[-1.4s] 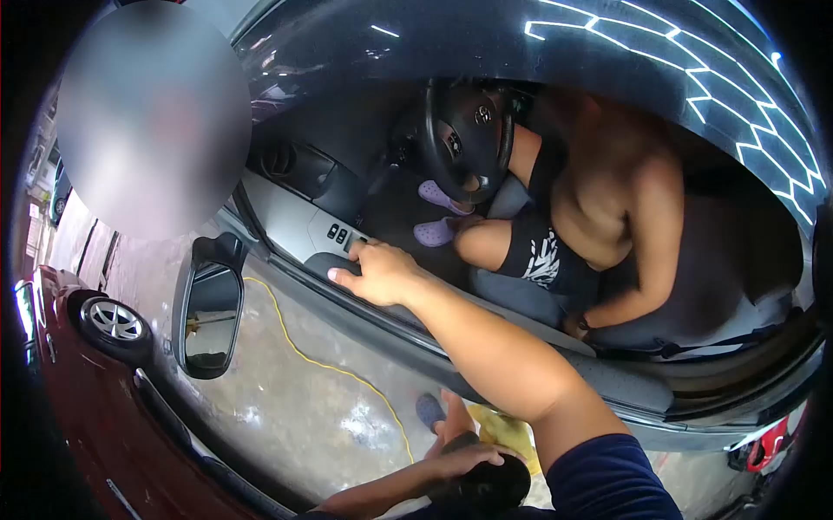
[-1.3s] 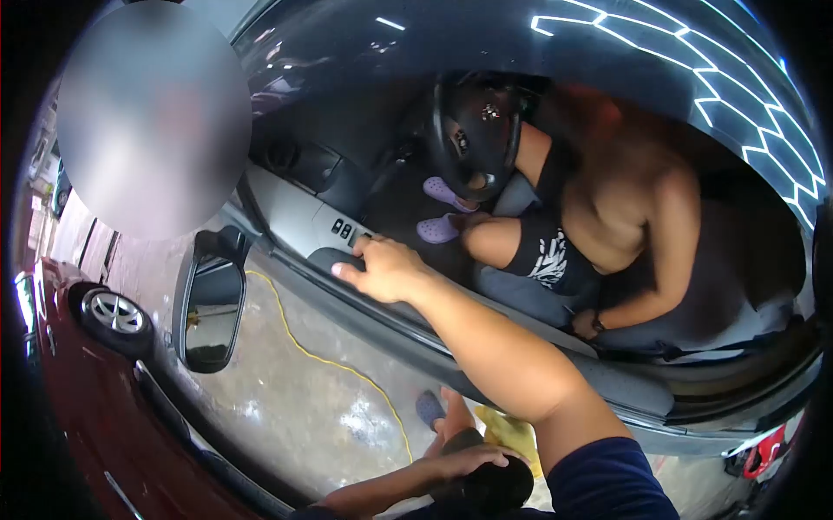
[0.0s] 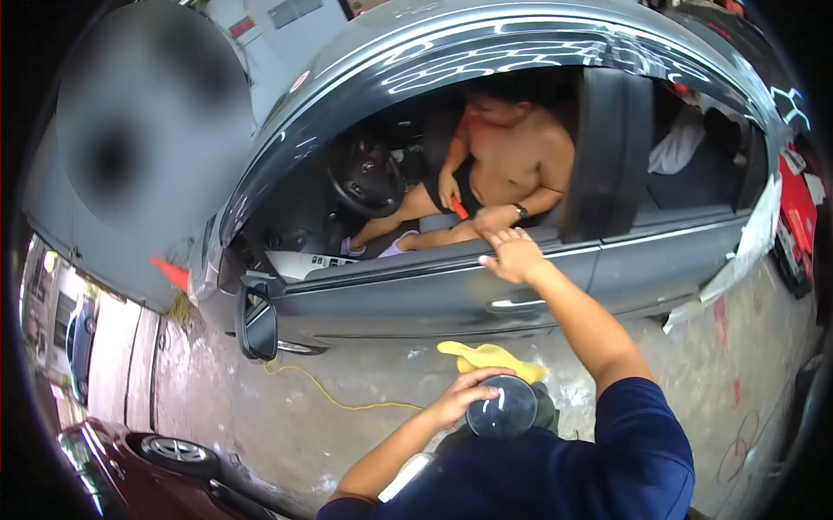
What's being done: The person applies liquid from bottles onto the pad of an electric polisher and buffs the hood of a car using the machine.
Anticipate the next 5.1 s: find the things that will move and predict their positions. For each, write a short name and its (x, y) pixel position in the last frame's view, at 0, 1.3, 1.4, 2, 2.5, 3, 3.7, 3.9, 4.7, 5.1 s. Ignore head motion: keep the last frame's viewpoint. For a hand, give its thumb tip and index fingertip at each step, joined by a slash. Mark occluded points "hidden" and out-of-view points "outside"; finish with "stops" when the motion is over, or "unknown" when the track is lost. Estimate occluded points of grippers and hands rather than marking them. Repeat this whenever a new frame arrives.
yellow microfiber cloth: (492, 360) (759, 410) (764, 419) hidden hidden hidden hidden hidden hidden hidden
round black jar: (501, 408) (789, 407) (791, 406) hidden hidden hidden hidden hidden hidden hidden
left hand: (495, 392)/(512, 374) (787, 391)/(780, 402) (791, 386)/(780, 405) unknown
right hand: (481, 260)/(491, 237) (783, 420)/(784, 414) unknown

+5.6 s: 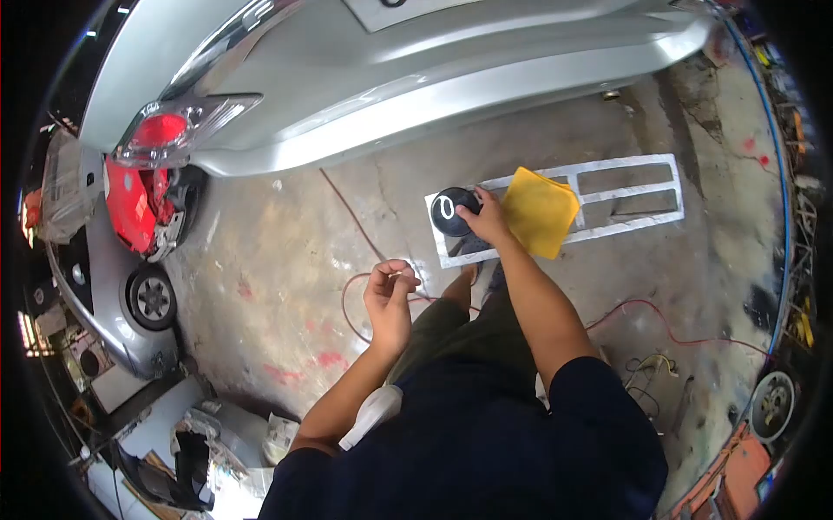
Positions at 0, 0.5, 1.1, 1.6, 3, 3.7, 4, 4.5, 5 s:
white spray bottle: (375, 413) (469, 370) (619, 462) (701, 441) (703, 420) (720, 410) (720, 417) (732, 393) (699, 431)
left hand: (406, 273)/(404, 266) (574, 270)/(570, 269) (641, 429)/(626, 427) (683, 446)/(701, 438) (697, 411)/(695, 409) (721, 396)/(715, 397) (720, 406)/(714, 410) (728, 384)/(727, 388) (701, 423)/(691, 437)
right hand: (457, 207)/(476, 187) (465, 391)/(472, 359) (644, 496)/(653, 485) (713, 443)/(710, 436) (715, 428)/(705, 427) (732, 417)/(723, 420) (727, 421)/(718, 427) (683, 328)/(680, 314) (668, 334)/(669, 326)

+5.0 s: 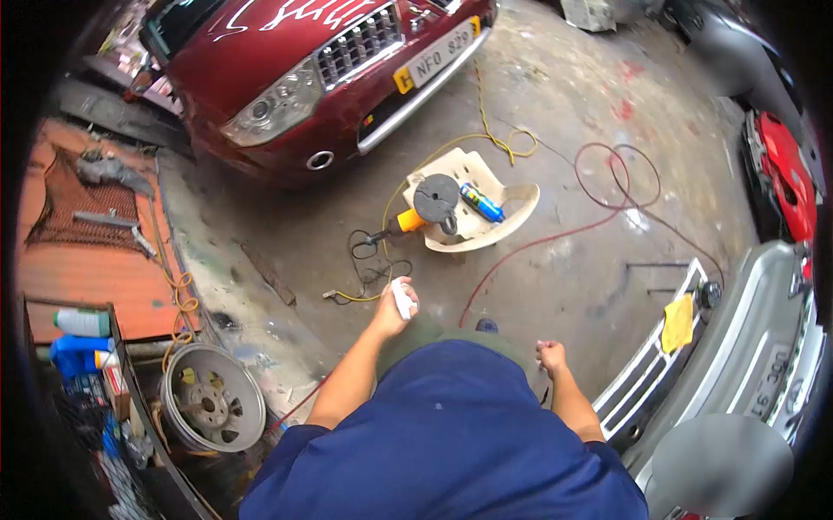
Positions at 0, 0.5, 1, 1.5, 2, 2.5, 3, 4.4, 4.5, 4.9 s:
white spray bottle: (402, 299) (359, 316) (328, 319) (363, 289) (463, 172) (476, 195) (480, 193) (486, 199) stops
blue polish bottle: (482, 203) (482, 203) (482, 203) (479, 200) (518, 159) (631, 158) (634, 100) (442, 91) (431, 95) (386, 122)
left hand: (413, 309)/(411, 283) (373, 316)/(357, 299) (339, 313)/(336, 315) (368, 285)/(362, 285) (477, 174)/(455, 162) (494, 188)/(483, 193) (498, 193)/(487, 198) (439, 83)/(430, 91) (427, 107)/(417, 113) (430, 146)/(425, 163)
right hand: (537, 341)/(538, 347) (497, 227)/(509, 222) (504, 204)/(520, 188) (491, 216)/(497, 202) (530, 167)/(530, 155) (641, 173)/(640, 153) (646, 110)/(642, 96) (452, 64)/(444, 73) (431, 66)/(427, 79) (384, 115)/(376, 124)

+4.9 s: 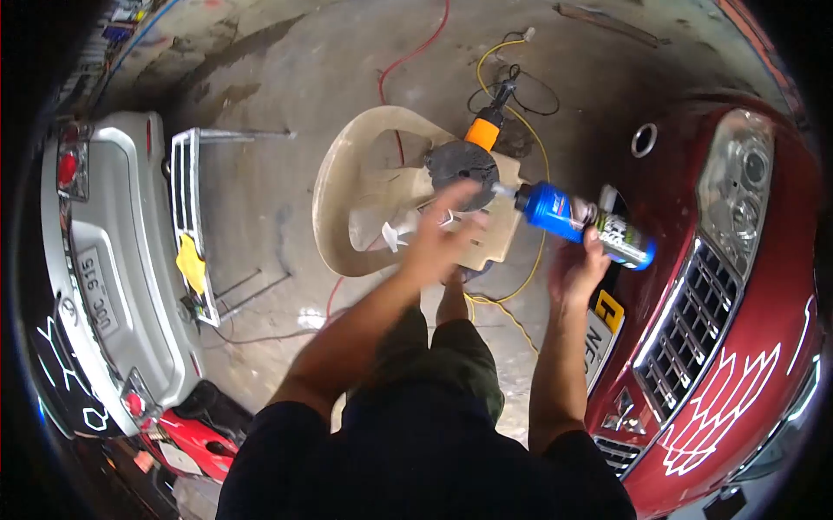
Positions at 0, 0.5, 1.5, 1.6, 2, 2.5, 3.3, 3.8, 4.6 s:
blue polish bottle: (584, 225) (514, 128) (518, 131) (519, 132) (540, 157) (543, 175) (528, 203) (490, 183) (515, 155)
left hand: (481, 220)/(473, 190) (343, 177)/(321, 183) stops
right hand: (591, 230)/(595, 209) (488, 129)/(502, 121) (497, 128)/(509, 124) (498, 129)/(510, 125) (518, 151)/(533, 147) (524, 166)/(536, 165) (505, 198)/(519, 194) (465, 183)/(477, 176) (490, 150)/(504, 147)

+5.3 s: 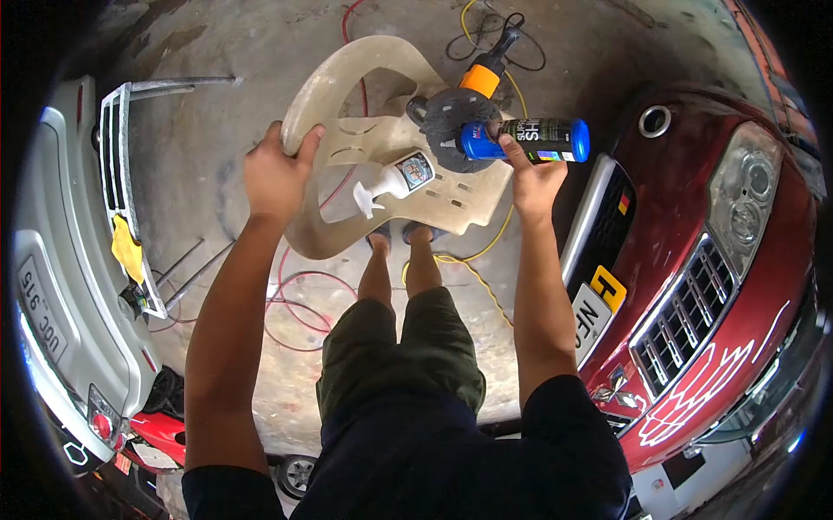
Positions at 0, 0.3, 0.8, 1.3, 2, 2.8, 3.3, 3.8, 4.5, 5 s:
white spray bottle: (401, 177) (401, 177) (401, 177) (401, 177) (401, 177) (402, 179) (450, 246) (510, 233) (497, 192) (532, 219)
blue polish bottle: (526, 140) (541, 139) (563, 125) (567, 166) (538, 178) (455, 182) (470, 168) stops
left hand: (321, 129)/(293, 137) (322, 129)/(292, 139) (322, 129)/(292, 139) (319, 129)/(290, 139) (321, 130)/(291, 140) (391, 206)/(373, 174) (432, 239)/(428, 273) (404, 139)/(403, 119) (440, 111)/(445, 105) (445, 116)/(447, 109)
right hand: (505, 138)/(518, 131) (526, 133)/(537, 130) (549, 113)/(561, 114) (558, 155)/(572, 156) (518, 170)/(535, 164) (456, 173)/(485, 165) (435, 266)/(454, 234) (530, 188)/(528, 190) (491, 168)/(500, 175) (534, 191)/(538, 194)

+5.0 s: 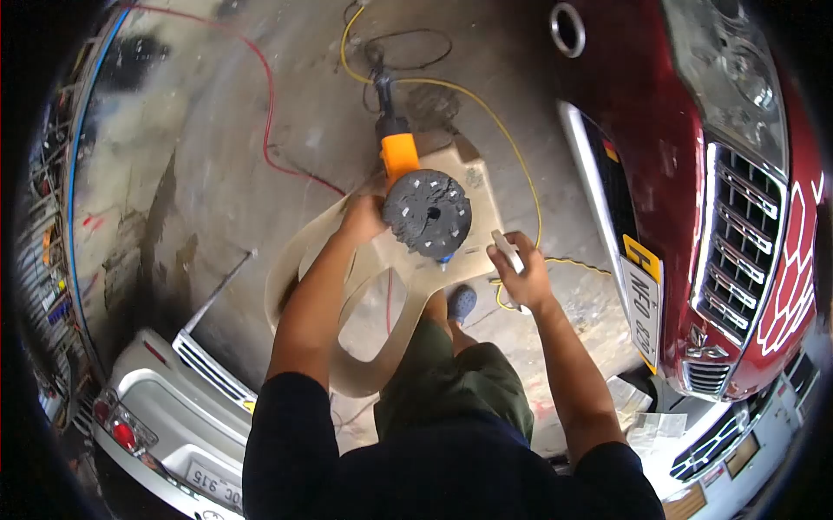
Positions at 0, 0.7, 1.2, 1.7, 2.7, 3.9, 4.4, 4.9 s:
white spray bottle: (513, 266) (425, 256) (425, 256) (425, 256) (425, 256) hidden hidden hidden
orange electric polisher: (407, 172) (413, 164) hidden outside hidden hidden hidden hidden
left hand: (392, 213)/(390, 203) (395, 214)/(380, 217) unknown
right hand: (491, 251)/(501, 242) (441, 298)/(456, 267) (610, 475)/(709, 449) (667, 497)/(708, 503) unknown

